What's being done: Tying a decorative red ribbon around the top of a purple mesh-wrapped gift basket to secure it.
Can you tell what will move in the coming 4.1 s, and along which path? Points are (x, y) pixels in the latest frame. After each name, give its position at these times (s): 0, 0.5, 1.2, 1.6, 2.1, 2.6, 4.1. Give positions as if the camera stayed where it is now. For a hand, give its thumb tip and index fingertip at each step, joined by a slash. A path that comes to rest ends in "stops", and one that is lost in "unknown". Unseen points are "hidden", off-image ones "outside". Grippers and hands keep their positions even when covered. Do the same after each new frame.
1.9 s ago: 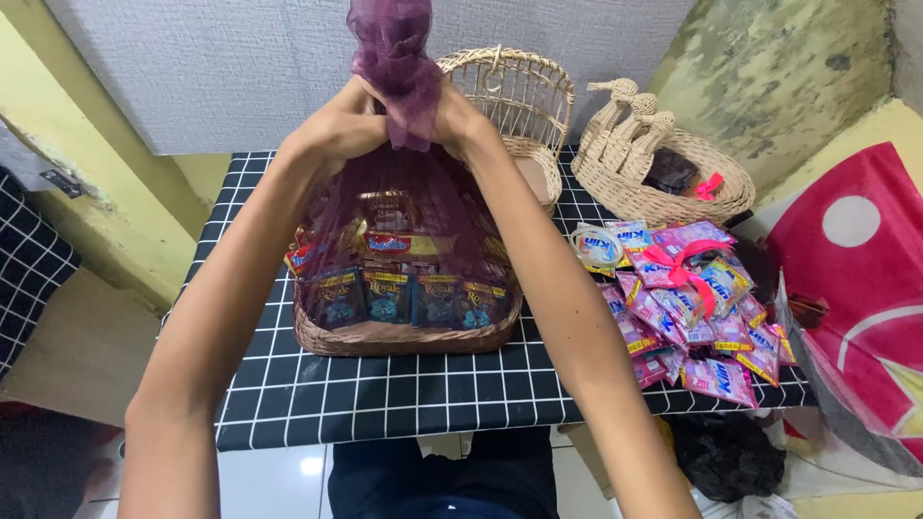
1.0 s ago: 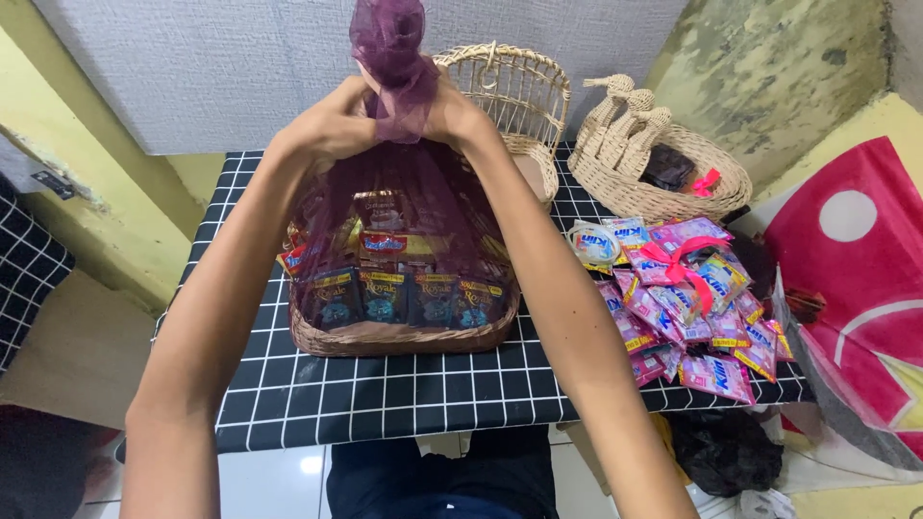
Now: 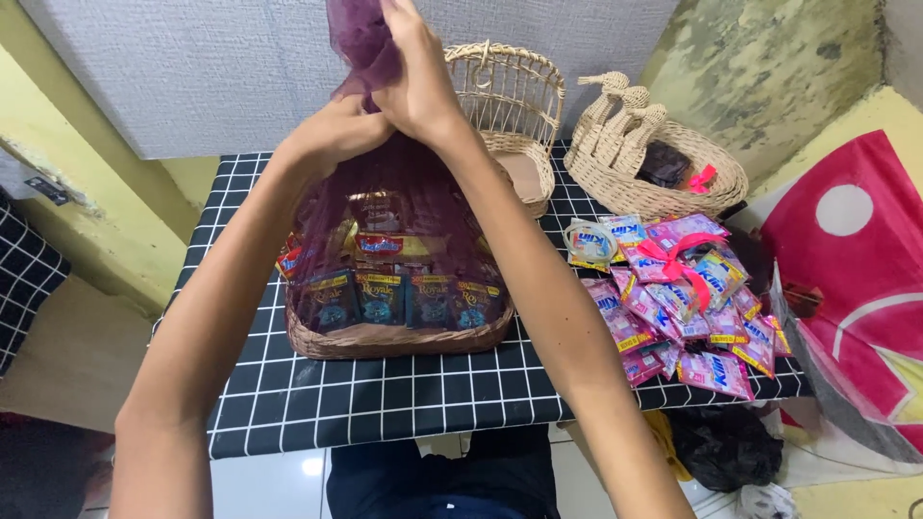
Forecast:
left hand: (405, 114)/(402, 117) (398, 109)/(395, 111) (399, 105)/(408, 119) (398, 109)/(418, 128) (399, 116)/(416, 126) (394, 112)/(410, 116) (385, 105)/(383, 109)
right hand: (363, 51)/outside (345, 66)/outside (494, 12)/(456, 1) (431, 123)/(443, 83) (365, 108)/(374, 72) (382, 67)/outside (446, 150)/(440, 145)

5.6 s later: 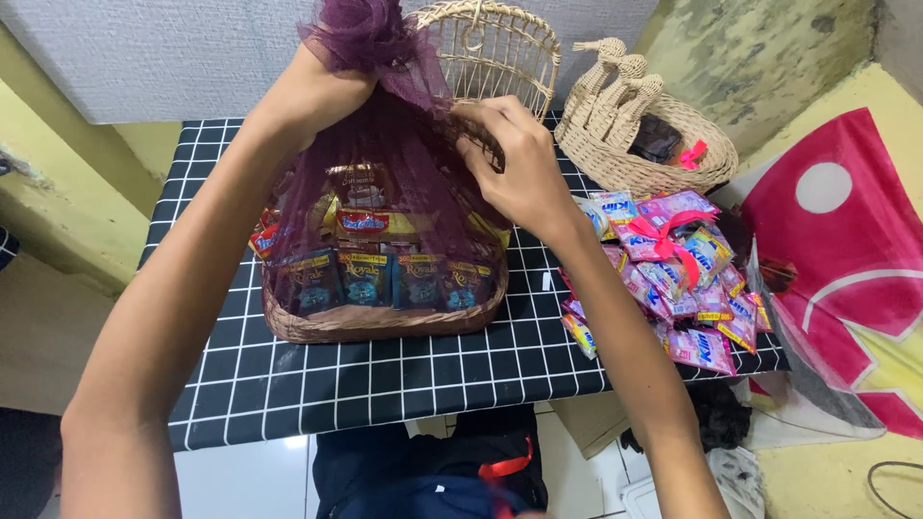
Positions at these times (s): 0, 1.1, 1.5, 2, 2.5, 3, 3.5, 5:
red ribbon: (506, 466) (477, 470) (470, 467) (508, 327) (531, 20) hidden hidden (288, 104)
left hand: (361, 77)/(355, 74) (386, 78)/(391, 61) (387, 70)/(396, 50) (392, 58)/(380, 67) (381, 62)/(376, 67) (358, 69)/(391, 79) (371, 49)/(400, 50) (368, 65)/(346, 74)
right hand: (461, 143)/(453, 111) (466, 491)/(517, 481) (483, 483)/(503, 480) (505, 354)/(505, 345) (556, 0)/(554, 27) (393, 49)/(388, 48) (402, 25)/(364, 25) (349, 44)/(353, 44)

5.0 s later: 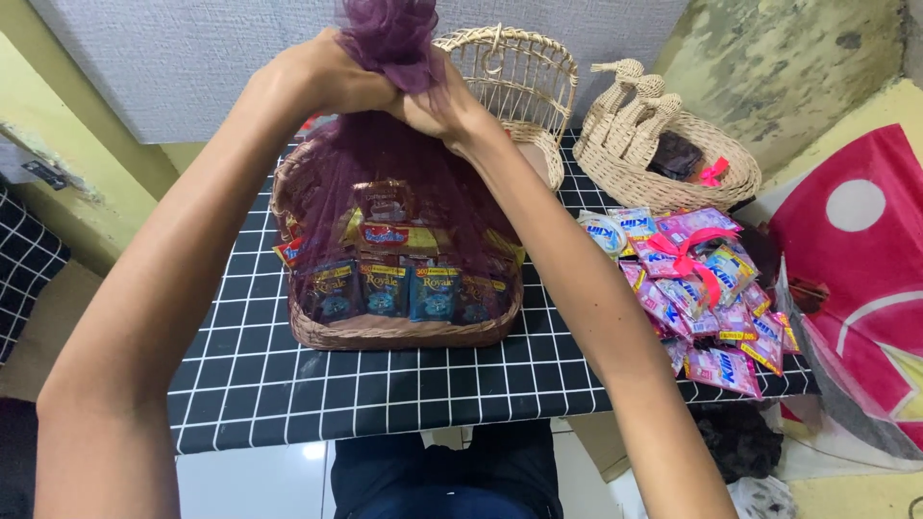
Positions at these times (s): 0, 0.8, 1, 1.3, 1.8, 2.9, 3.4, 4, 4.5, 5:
red ribbon: (320, 124) (347, 140) (374, 150) (410, 158) (423, 146) (432, 146) (444, 142) (440, 167) (425, 165) (431, 160)
left hand: (393, 88)/(372, 96) (398, 78)/(378, 86) (394, 94)/(364, 123) (369, 88)/(385, 127) (391, 91)/(402, 111) (415, 71)/(413, 87) (411, 78)/(418, 85) (413, 71)/(410, 78) (425, 95)/(405, 107) (421, 114)/(419, 120)
right hand: (376, 69)/(380, 69) (387, 86)/(385, 67) (376, 95)/(392, 44) (373, 94)/(400, 75) (413, 111)/(398, 92) (438, 79)/(435, 50) (436, 89)/(445, 103) (416, 153)/(419, 143) (407, 145)/(416, 135) (423, 134)/(416, 137)

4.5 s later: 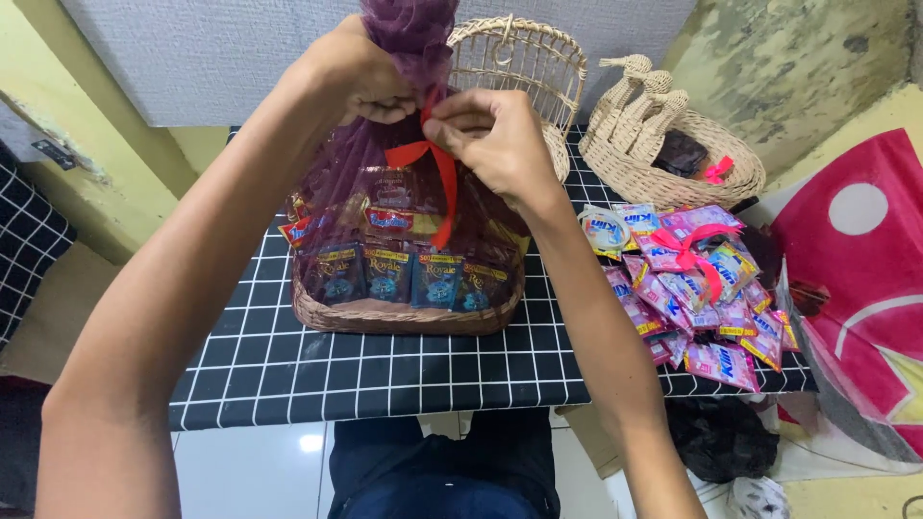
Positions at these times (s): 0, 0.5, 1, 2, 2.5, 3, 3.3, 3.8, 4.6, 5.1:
red ribbon: (437, 150) (444, 145) (464, 116) (438, 128) (425, 135) (389, 130) (384, 135) (381, 137) (326, 163) (336, 121)
left hand: (439, 81)/(419, 92) (435, 100)/(432, 106) (440, 105)/(432, 104) (421, 57)/(418, 91) (401, 61)/(383, 68) (421, 66)/(404, 58) (405, 70)/(390, 60) (384, 74)/(373, 60) (342, 116)/(327, 107) (352, 46)/(336, 40)
right hand: (421, 129)/(429, 120) (437, 117)/(430, 122) (470, 142)/(486, 125) (424, 130)/(433, 117) (424, 137)/(417, 144) (475, 99)/(513, 85) (382, 105)/(420, 67) (364, 97)/(389, 38) (409, 15)/(379, 20) (386, 18)/(390, 28)

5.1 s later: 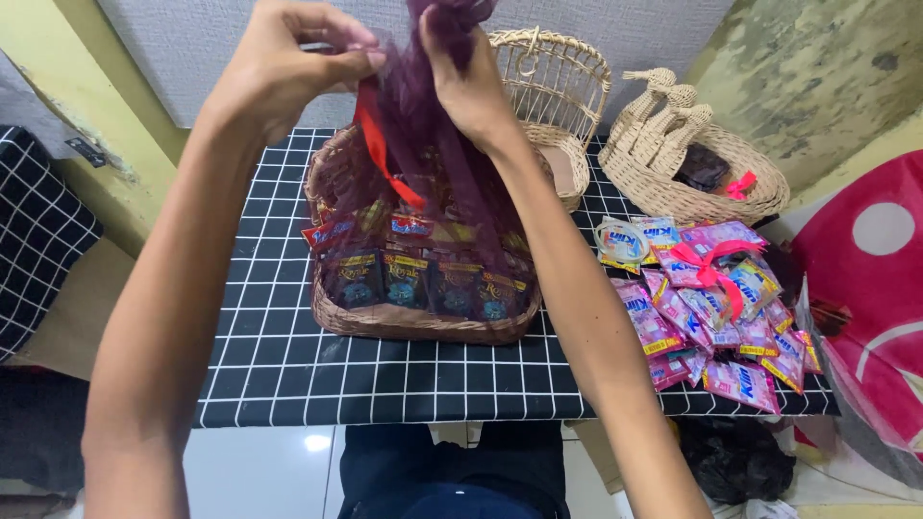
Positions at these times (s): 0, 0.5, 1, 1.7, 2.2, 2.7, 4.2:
red ribbon: (372, 133) (267, 104) (271, 289) (302, 278) stops
left hand: (387, 59)/(372, 52) (278, 64)/(265, 51) (296, 285)/(298, 277) (383, 96)/(377, 52) unknown
right hand: (419, 32)/(422, 41) (407, 70)/(413, 48) (436, 88)/(438, 67) (420, 60)/(425, 66) (435, 60)/(430, 69) (407, 49)/(418, 47) (403, 56)/(414, 47)

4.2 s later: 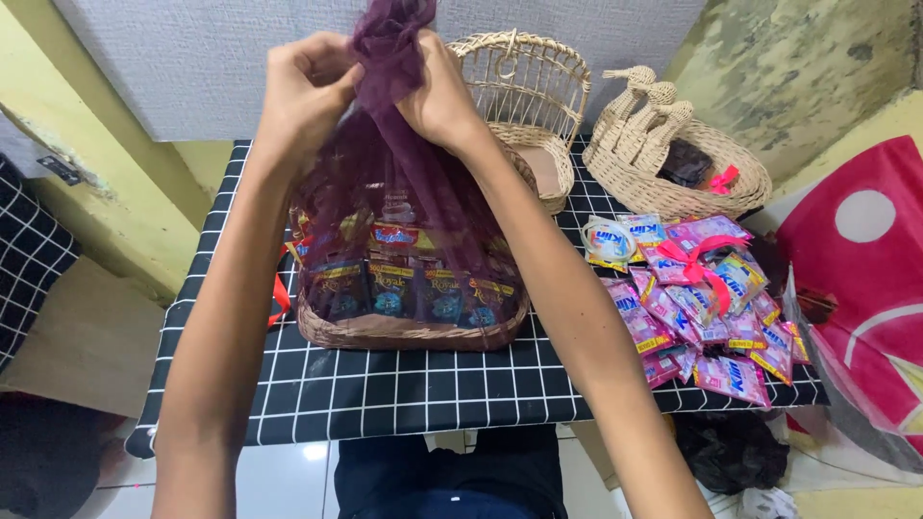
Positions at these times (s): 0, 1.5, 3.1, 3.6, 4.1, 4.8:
purple mesh wrap: (399, 154) (411, 155) (420, 156) (419, 154) (414, 153) (414, 147)
red ribbon: (280, 296) (280, 296) (278, 289) (283, 291) (393, 248) hidden
left hand: (367, 67)/(368, 64) (430, 116)/(431, 102) (425, 97)/(440, 124) (430, 88)/(441, 121) (425, 82)/(426, 107) (420, 77)/(401, 87)
right hand: (375, 63)/(387, 53) (389, 43)/(393, 50) (274, 354)/(264, 328) (274, 350)/(260, 340) (410, 256)/(406, 265) (454, 70)/(457, 81)

